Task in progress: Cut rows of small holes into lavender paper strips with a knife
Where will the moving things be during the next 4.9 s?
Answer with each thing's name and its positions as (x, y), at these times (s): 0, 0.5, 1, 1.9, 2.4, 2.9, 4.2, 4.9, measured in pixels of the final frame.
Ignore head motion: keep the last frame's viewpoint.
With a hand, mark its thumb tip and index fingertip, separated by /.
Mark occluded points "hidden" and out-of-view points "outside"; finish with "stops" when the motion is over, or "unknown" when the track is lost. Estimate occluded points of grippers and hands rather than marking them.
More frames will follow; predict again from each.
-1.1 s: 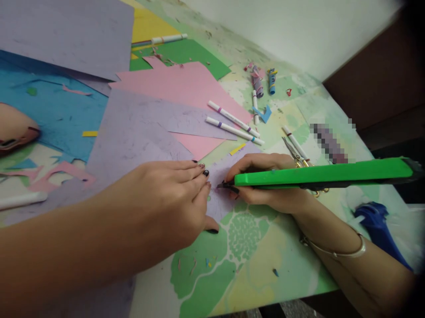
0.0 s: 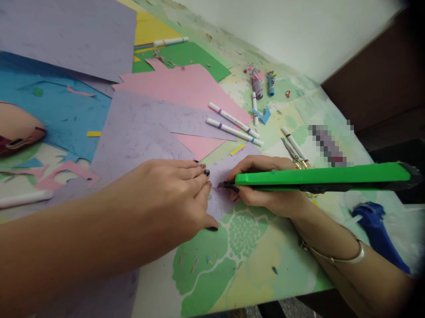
green utility knife: (319, 178) (329, 197) (332, 203) (329, 194) (339, 204) (338, 202) (339, 207) (342, 208)
left hand: (231, 214)/(210, 191) (214, 203)/(202, 201) unknown

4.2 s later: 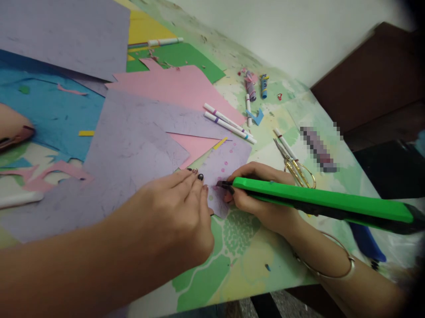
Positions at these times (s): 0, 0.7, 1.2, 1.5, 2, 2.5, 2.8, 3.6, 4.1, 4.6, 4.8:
green utility knife: (323, 202) (326, 203) (321, 188) (318, 188) (322, 189) (315, 179) (315, 179) (324, 191) (322, 193) (326, 186) (322, 182)
left hand: (203, 201)/(212, 192) (205, 202)/(211, 194) (214, 210)/(216, 201) (213, 210)/(216, 200) (212, 207)/(214, 202) (214, 216)/(218, 205) (214, 216)/(219, 205) (212, 212)/(218, 205) (213, 209)/(219, 203) (223, 216)/(224, 206) (226, 218)/(228, 205)
right hand: (232, 187)/(231, 185) (232, 187)/(231, 186) (232, 187)/(230, 182) (232, 187)/(231, 183) (232, 186)/(231, 183) (232, 184)/(234, 178) (232, 184)/(233, 180) (231, 185)/(235, 184) (232, 184)/(236, 185) (234, 180)/(238, 182) (232, 178)/(238, 179)

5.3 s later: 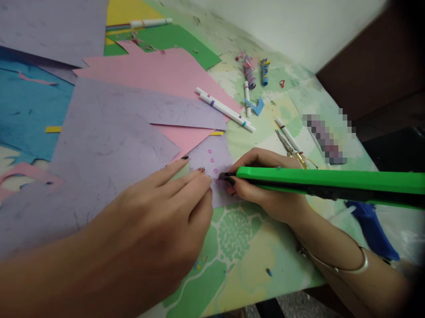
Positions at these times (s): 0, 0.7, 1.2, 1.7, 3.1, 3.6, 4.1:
green utility knife: (329, 184) (335, 186) (335, 190) (333, 184) (331, 176) (324, 181) (340, 176)
left hand: (201, 208)/(210, 205) (184, 206)/(212, 197) (185, 205)/(211, 195) (187, 206)/(212, 196) (196, 209)/(216, 199) (187, 201)/(206, 200) (192, 205)/(214, 204)

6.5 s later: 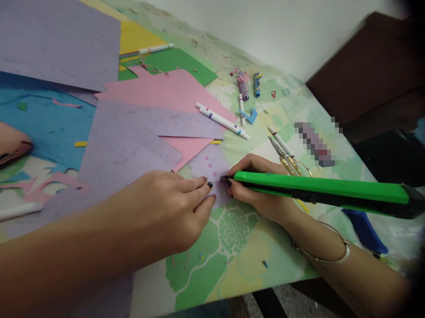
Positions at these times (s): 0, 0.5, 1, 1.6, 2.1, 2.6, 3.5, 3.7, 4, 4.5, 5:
green utility knife: (323, 190) (325, 190) (333, 175) (321, 180) (320, 180) (322, 179) (326, 182) (326, 185) stops
left hand: (196, 201)/(211, 203) (199, 202)/(212, 201) (217, 212)/(224, 204) (219, 203)/(220, 200) (218, 205)/(221, 199) (217, 203)/(220, 200) stops
right hand: (228, 180)/(234, 181) (228, 181)/(234, 181) (238, 171)/(242, 170) (233, 176)/(236, 174) (231, 176)/(236, 175) (232, 175)/(238, 175) stops

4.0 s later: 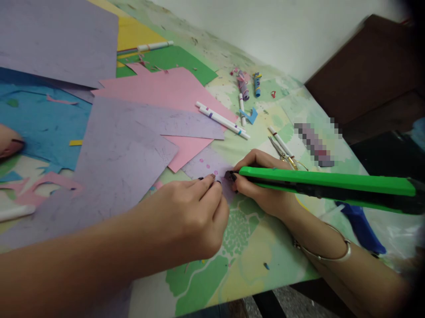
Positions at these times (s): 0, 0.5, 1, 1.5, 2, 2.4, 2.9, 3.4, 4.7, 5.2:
green utility knife: (329, 185) (331, 187) (332, 186) (322, 173) (324, 176) (327, 178) (331, 185) (330, 184) (341, 166) (345, 161)
lavender paper strip with pink dots: (209, 168) (209, 168) (209, 168) (201, 170) (201, 169) (201, 168) (201, 169) (200, 169) (224, 182) (225, 177)
left hand: (218, 203)/(220, 201) (217, 203)/(220, 201) (216, 203)/(220, 202) (228, 202)/(235, 191) (219, 202)/(226, 193) (219, 200)/(226, 191) (219, 200)/(226, 191) (220, 200)/(226, 191) (221, 201)/(215, 181) unknown
right hand: (233, 175)/(240, 177) (234, 176)/(240, 177) (234, 174)/(239, 177) (233, 173)/(239, 172) (235, 173)/(240, 173) (235, 172)/(240, 173) (236, 173)/(240, 175) (237, 172)/(241, 175) (248, 153)/(248, 154) (262, 147)/(262, 150)

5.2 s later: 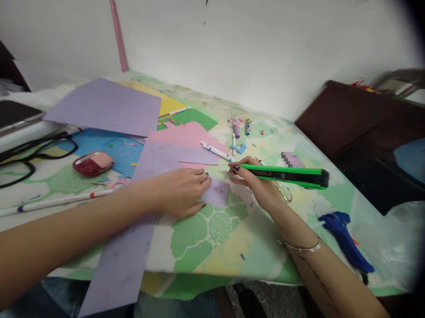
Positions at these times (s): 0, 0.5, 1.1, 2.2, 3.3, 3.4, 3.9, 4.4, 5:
green utility knife: (282, 174) (289, 168) (315, 177) (280, 209) (266, 189) (268, 186) (265, 187) (266, 192) (264, 185)
lavender paper strip with pink dots: (216, 189) (217, 186) (214, 58) (213, 212) (213, 229) (213, 230) (212, 229) (213, 231) (217, 226)
large lavender sheet with cut-out notch: (159, 164) (159, 159) (151, 167) stops
right hand: (234, 166)/(237, 169) (248, 157)/(248, 160) (277, 147)/(271, 143) (223, 184)/(228, 182) (215, 189)/(214, 188) (217, 191)/(216, 191) (218, 196)/(214, 195) (217, 196)/(215, 197) (223, 184)/(223, 183)

